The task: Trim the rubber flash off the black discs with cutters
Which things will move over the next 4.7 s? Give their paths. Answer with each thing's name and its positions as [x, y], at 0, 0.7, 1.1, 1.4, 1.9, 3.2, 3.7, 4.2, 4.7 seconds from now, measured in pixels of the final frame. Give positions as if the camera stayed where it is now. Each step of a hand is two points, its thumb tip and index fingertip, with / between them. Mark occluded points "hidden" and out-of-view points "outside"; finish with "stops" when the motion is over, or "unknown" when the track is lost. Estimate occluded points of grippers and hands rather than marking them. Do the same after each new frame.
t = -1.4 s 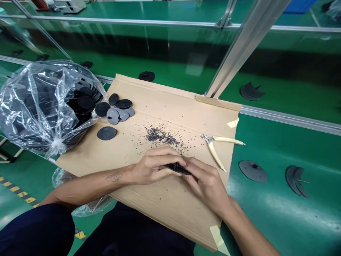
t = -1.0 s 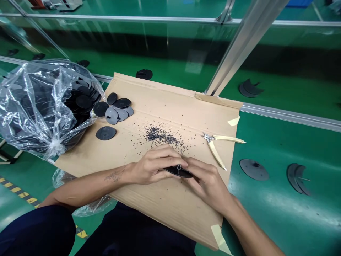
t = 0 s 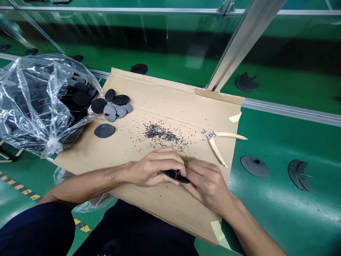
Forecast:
cream-handled cutters: [216, 139] [216, 139] [216, 139] [216, 139] [216, 139] [198, 156] stops
black disc assembly: [176, 176] [177, 174] [169, 177] [168, 186] [174, 157] [171, 150] [170, 153] [170, 151] [173, 156]
left hand: [185, 184]/[185, 176] [179, 169]/[186, 172] [179, 172]/[181, 172] [180, 182]/[175, 180] [180, 163]/[186, 153] [174, 154]/[182, 144] [175, 155]/[183, 145] [175, 156]/[184, 143] [175, 158]/[185, 148]
right hand: [177, 177]/[180, 180] [180, 173]/[177, 171] [181, 174]/[180, 175] [179, 182]/[180, 183] [198, 157]/[201, 143] [196, 159]/[194, 144] [195, 160]/[194, 146] stops

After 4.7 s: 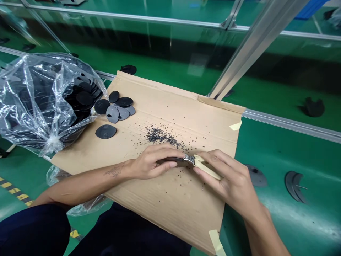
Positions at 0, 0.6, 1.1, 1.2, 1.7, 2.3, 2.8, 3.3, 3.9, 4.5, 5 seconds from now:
cream-handled cutters: [200, 164] [194, 165] [184, 185] [199, 177] [201, 164] [199, 166] [200, 163] [211, 147] [209, 148] [210, 150] [213, 146]
black disc assembly: [175, 161] [176, 163] [176, 163] [176, 159] [177, 162] [178, 166] [178, 160] [169, 143] [178, 78] [165, 77] [165, 77]
curved black part with pin: [233, 93] [233, 93] [233, 93] [233, 93] [233, 93] [233, 93] [233, 93] [233, 93] [233, 93] [223, 81] [224, 164]
left hand: [176, 163]/[187, 155] [178, 166]/[184, 160] [173, 159]/[184, 157] [171, 157]/[182, 153] [171, 156]/[181, 153] [174, 160]/[185, 158] [176, 161]/[184, 154] [171, 142]/[176, 137] [184, 76]/[182, 76] [215, 76]/[211, 74] [203, 149]/[198, 138]
right hand: [197, 166]/[194, 154] [190, 164]/[189, 154] [188, 175]/[184, 167] [191, 172]/[194, 159] [195, 166]/[197, 150] [195, 165]/[195, 152] [196, 163]/[198, 152] [211, 148]/[215, 138] [209, 149]/[216, 141] [203, 151]/[213, 143] [204, 158]/[198, 140]

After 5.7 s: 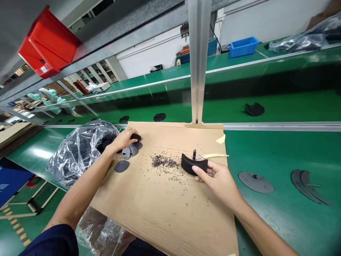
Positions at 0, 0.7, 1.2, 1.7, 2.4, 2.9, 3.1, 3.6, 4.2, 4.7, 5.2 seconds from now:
cream-handled cutters: [207, 158] [207, 158] [207, 158] [207, 158] [207, 158] [207, 158] [207, 158] [207, 158] [203, 162] [199, 161] [192, 178]
curved black part with pin: [194, 165] [181, 183] [178, 188] [175, 180] [177, 188] [176, 194] [174, 192] [175, 184] [166, 171] [166, 173] [167, 174]
small black disc: [135, 137] [175, 176] [174, 185] [171, 178] [173, 186] [173, 191] [171, 189] [172, 183] [164, 170] [165, 172] [166, 173]
left hand: [137, 138]/[138, 136] [178, 176]/[180, 164] [179, 180]/[179, 169] [174, 182]/[180, 172] [178, 192]/[181, 180] [179, 194]/[178, 190] [178, 194]/[179, 188] [177, 186]/[180, 180] [170, 171]/[173, 166] [173, 175]/[176, 169] [173, 177]/[176, 170]
right hand: [191, 164]/[191, 166] [180, 181]/[190, 192] [176, 184]/[185, 196] [180, 183]/[179, 185] [184, 187]/[179, 188] [180, 192]/[179, 196] [178, 192]/[176, 195] [181, 188]/[176, 182] [199, 167]/[204, 153] [196, 165]/[190, 153] [186, 180]/[181, 165]

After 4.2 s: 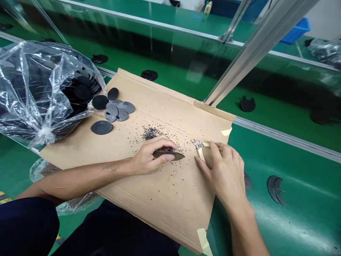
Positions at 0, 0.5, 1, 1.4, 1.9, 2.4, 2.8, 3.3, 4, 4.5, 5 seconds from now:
cream-handled cutters: [203, 149] [206, 150] [195, 166] [195, 167] [196, 166] [195, 167] [196, 164] [191, 170] [186, 180] [201, 164] [199, 165]
curved black part with pin: [170, 155] [170, 157] [171, 158] [169, 161] [172, 160] [173, 163] [171, 160] [172, 161] [177, 164] [178, 157] [178, 161]
small black disc: [167, 151] [167, 155] [168, 156] [167, 159] [169, 158] [170, 160] [169, 156] [170, 158] [175, 161] [176, 155] [175, 158]
left hand: [175, 155]/[177, 150] [177, 161]/[181, 154] [176, 163]/[180, 155] [177, 166]/[182, 157] [177, 164]/[182, 153] [177, 166]/[181, 158] [177, 160]/[179, 154] [178, 163]/[183, 156] [177, 164]/[187, 156] [173, 153]/[183, 150] [171, 157]/[183, 153]
right hand: [199, 154]/[209, 141] [205, 155]/[202, 139] [189, 168]/[189, 152] [190, 167]/[188, 154] [191, 169]/[188, 157] [191, 169]/[188, 158] [191, 164]/[189, 153] [187, 167]/[182, 160] [194, 172]/[183, 166] [197, 163]/[197, 151] [196, 163]/[194, 153]

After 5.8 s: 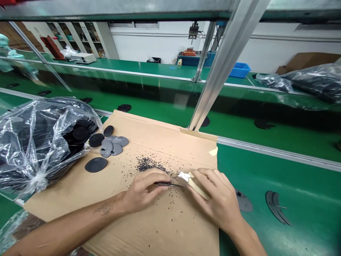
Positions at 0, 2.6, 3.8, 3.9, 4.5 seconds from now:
cream-handled cutters: [193, 183] [193, 178] [196, 170] stops
curved black part with pin: [169, 184] [147, 113] stops
curved black part with pin: [205, 122] hidden [199, 178] [198, 178] [195, 181]
small dark gray disc: [107, 148] hidden [111, 150] [109, 148] [108, 131]
right hand: [191, 182]/[190, 172] [186, 179]/[195, 169] [201, 175]/[191, 167] [202, 171]/[192, 166] [201, 167]/[192, 165]

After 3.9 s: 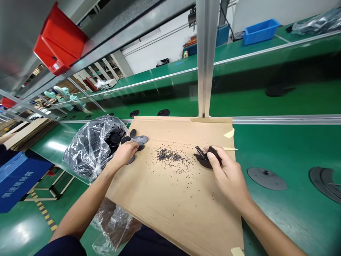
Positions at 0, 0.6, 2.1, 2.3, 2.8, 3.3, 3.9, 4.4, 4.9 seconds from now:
curved black part with pin: [207, 158] [207, 162] [189, 175] [187, 177] [188, 177] [187, 178] [186, 176] [184, 177] [185, 181]
small dark gray disc: [133, 146] [131, 133] [167, 160] [170, 164] [172, 165] [173, 166] [169, 166] [163, 165] [167, 169]
left hand: [139, 148]/[137, 148] [124, 127]/[130, 129] [183, 161]/[183, 166] [184, 166]/[183, 168] [183, 167]/[183, 168] [183, 168]/[184, 167] [185, 173]/[186, 164] [177, 179]/[189, 168] [186, 180]/[188, 175]
right hand: [209, 150]/[202, 149] [209, 148]/[204, 149] [185, 169]/[187, 173] [182, 172]/[185, 178] [184, 171]/[189, 180] [183, 175]/[187, 180] [183, 175]/[184, 179] [188, 177]/[180, 173] [188, 175]/[179, 173]

